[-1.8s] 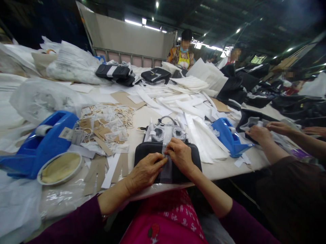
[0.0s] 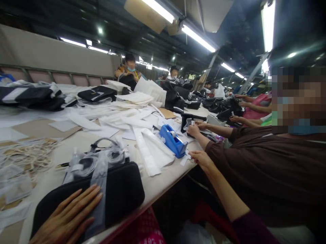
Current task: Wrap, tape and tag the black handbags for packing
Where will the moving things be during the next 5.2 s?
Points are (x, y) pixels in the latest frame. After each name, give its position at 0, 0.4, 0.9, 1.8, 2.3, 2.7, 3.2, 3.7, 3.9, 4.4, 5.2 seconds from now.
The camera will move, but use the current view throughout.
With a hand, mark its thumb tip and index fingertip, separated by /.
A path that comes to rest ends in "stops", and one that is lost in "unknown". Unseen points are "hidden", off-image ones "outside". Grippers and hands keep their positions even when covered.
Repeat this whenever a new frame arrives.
black handbag with wrapped handles: (92, 193) (92, 193) (92, 193) (92, 193) (92, 193) (92, 193) (93, 195) (107, 197) (109, 196) (110, 192) (103, 181)
translucent white wrapping strip: (99, 190) (103, 189) (106, 198) (106, 202) (104, 195) (105, 195) (100, 181) stops
left hand: (88, 218)/(101, 198) (88, 222)/(101, 200) (86, 224)/(97, 203) (86, 223)/(99, 201) (86, 223)/(99, 201) (80, 223)/(96, 198) (62, 185)/(73, 177) (73, 168)/(66, 162) (73, 168)/(68, 163) (93, 151)/(94, 149) (17, 139)/(12, 140)
right hand: (188, 153)/(189, 154) (183, 162)/(182, 166) (101, 180)/(101, 189) (82, 183)/(85, 184) (96, 168)/(94, 169) (95, 184)/(92, 173) (110, 149)/(107, 143) (100, 154)/(86, 140) (102, 158)/(90, 140) (109, 140)/(112, 142) (97, 134)/(100, 139)

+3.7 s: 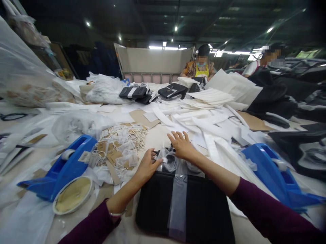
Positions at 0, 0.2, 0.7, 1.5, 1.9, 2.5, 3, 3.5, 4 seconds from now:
black handbag with wrapped handles: (181, 199) (181, 197) (181, 192) (174, 176) stops
brown hang tag with string: hidden hidden hidden hidden hidden (115, 94) (169, 135) (195, 145) (200, 144)
left hand: (161, 158)/(156, 149) (161, 158)/(157, 150) (173, 147)/(173, 144) (133, 121)/(131, 122) (127, 111)/(126, 113) (122, 83)/(118, 82) (172, 84)/(167, 84) (198, 81)/(185, 83) (194, 96)/(188, 100)
right hand: (177, 151)/(168, 134) (177, 155)/(170, 135) (188, 141)/(188, 142) (182, 134)/(180, 137) (180, 134)/(179, 137) (171, 127)/(169, 127) (161, 119)/(160, 119) (193, 122)/(188, 122) (200, 119)/(199, 123)

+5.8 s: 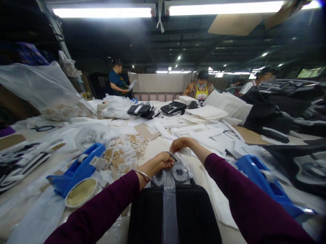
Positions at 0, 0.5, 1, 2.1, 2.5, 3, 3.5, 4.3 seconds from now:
brown hang tag with string: (176, 153) (176, 153) (176, 153) (180, 162) (173, 151) (172, 159) (177, 159) (174, 132)
right hand: (172, 155)/(172, 155) (168, 154)/(170, 154) (171, 157)/(169, 156) (181, 160)/(179, 159) (176, 153)/(177, 153) (175, 160)/(172, 163) (173, 161)/(175, 165) (168, 134)/(167, 136)

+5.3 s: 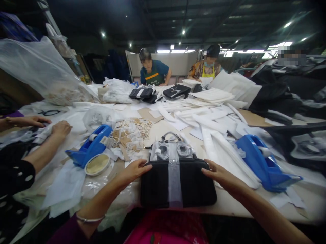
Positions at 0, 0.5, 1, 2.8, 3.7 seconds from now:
black handbag with wrapped handles: (177, 176) (177, 177) (176, 177) (170, 175) (176, 180)
left hand: (152, 166)/(149, 163) (155, 167)/(150, 163) (154, 166)/(151, 161) (153, 180)/(147, 177) (154, 172)/(150, 172)
right hand: (203, 169)/(203, 159) (194, 168)/(191, 163) (197, 167)/(195, 163) (207, 184)/(215, 166) (199, 171)/(203, 163)

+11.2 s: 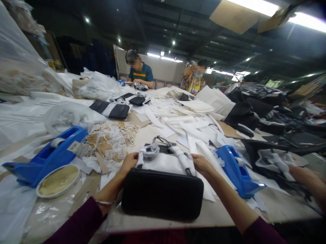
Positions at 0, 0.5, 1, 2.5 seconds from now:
left hand: (142, 161)/(144, 160) (140, 154)/(140, 153) (145, 152)/(147, 149) (142, 161)/(144, 153)
right hand: (188, 164)/(184, 158) (187, 162)/(184, 155) (182, 158)/(181, 157) (180, 152)/(179, 151)

